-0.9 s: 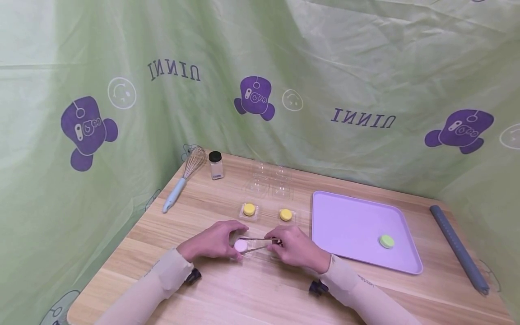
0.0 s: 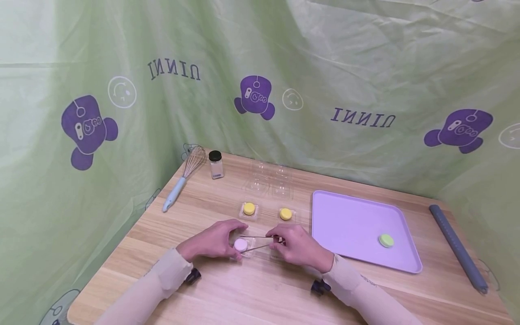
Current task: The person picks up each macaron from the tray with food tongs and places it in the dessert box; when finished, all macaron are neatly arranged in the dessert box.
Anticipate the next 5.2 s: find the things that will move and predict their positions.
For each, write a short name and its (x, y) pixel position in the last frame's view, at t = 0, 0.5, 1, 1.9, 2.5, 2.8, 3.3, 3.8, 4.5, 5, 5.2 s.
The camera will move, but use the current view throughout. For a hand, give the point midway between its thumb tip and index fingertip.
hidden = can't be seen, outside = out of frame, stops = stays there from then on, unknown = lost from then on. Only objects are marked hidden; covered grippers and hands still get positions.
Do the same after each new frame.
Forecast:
metal food tongs: (262, 241) (267, 238) (282, 220) (327, 206) (382, 205) (396, 215) (406, 234) (405, 246) stops
left hand: (244, 245) (245, 242) (250, 228) (282, 241) (285, 245) (282, 248) stops
right hand: (268, 243) (271, 240) (287, 225) (333, 209) (389, 210) (405, 220) (415, 242) (419, 253) (417, 258) stops

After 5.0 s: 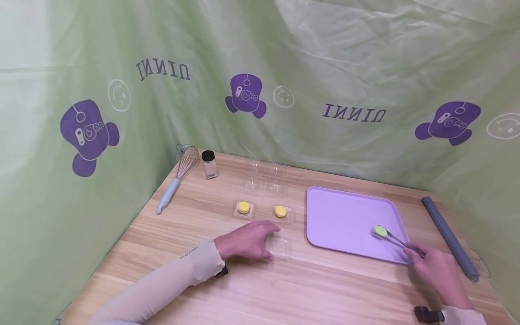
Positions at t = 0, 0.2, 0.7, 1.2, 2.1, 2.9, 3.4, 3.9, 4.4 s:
metal food tongs: (400, 243) (399, 242) (399, 241) (401, 229) (406, 198) (356, 195) (326, 207) (307, 227) (300, 239)
green macaron: (379, 232) (379, 231) (379, 230) (383, 216) (387, 183) (334, 182) (302, 199) (284, 225) (279, 239)
right hand: (410, 251) (409, 251) (410, 250) (411, 237) (415, 206) (364, 201) (332, 213) (314, 232) (306, 242)

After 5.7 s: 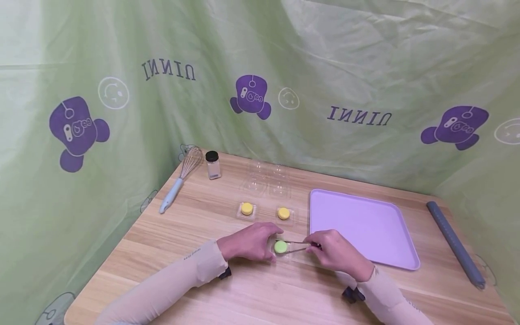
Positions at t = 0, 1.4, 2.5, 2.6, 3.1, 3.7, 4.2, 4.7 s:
metal food tongs: (298, 246) (309, 242) (413, 191) (420, 194) (427, 214) (429, 232) (428, 234) (425, 234)
right hand: (307, 249) (317, 246) (419, 198) (425, 201) (437, 220) (439, 231) stops

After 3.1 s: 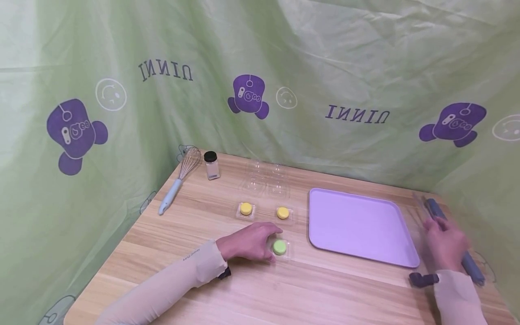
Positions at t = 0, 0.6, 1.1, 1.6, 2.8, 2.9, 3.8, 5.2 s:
metal food tongs: (426, 212) (428, 229) (427, 232) (424, 232) (418, 231) stops
left hand: (279, 248) (279, 249) (279, 249) (279, 249) (271, 206) (263, 188) (251, 148) (252, 161)
right hand: (436, 218) (438, 228) (437, 229) (436, 229) (429, 193) (418, 182) (279, 151) (264, 164)

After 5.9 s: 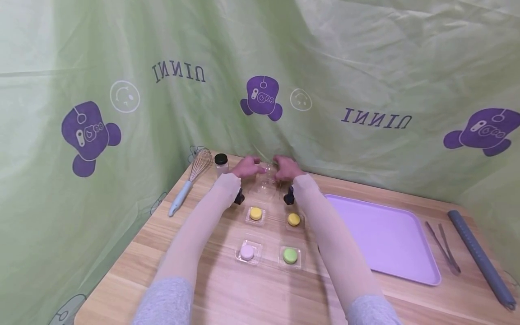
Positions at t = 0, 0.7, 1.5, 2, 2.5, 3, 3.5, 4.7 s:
clear plastic box lid: (267, 171) (272, 157) (269, 164) (272, 158) (273, 170) (265, 189) (257, 204) (256, 211)
left hand: (263, 165) (259, 150) (267, 162) (266, 157) (268, 168) (262, 189) (254, 204) (251, 211)
right hand: (274, 168) (282, 151) (279, 166) (282, 159) (276, 169) (267, 192) (258, 206) (258, 214)

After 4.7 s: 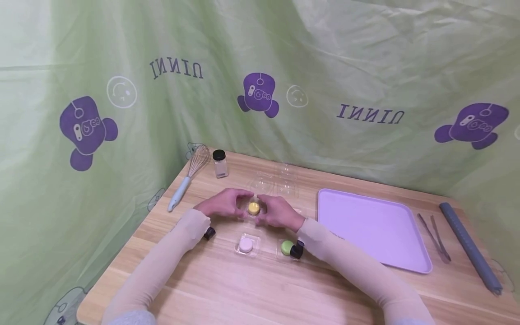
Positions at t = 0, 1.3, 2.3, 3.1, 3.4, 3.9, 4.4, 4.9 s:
clear plastic box lid: (285, 171) (285, 171) (285, 171) (291, 171) (292, 169) (294, 164) (296, 155) (298, 151)
left hand: (249, 207) (254, 185) (279, 162) (282, 169) (288, 170) (291, 163) (288, 149) (292, 150)
right hand: (256, 210) (270, 184) (304, 161) (298, 170) (296, 169) (299, 163) (304, 149) (303, 141)

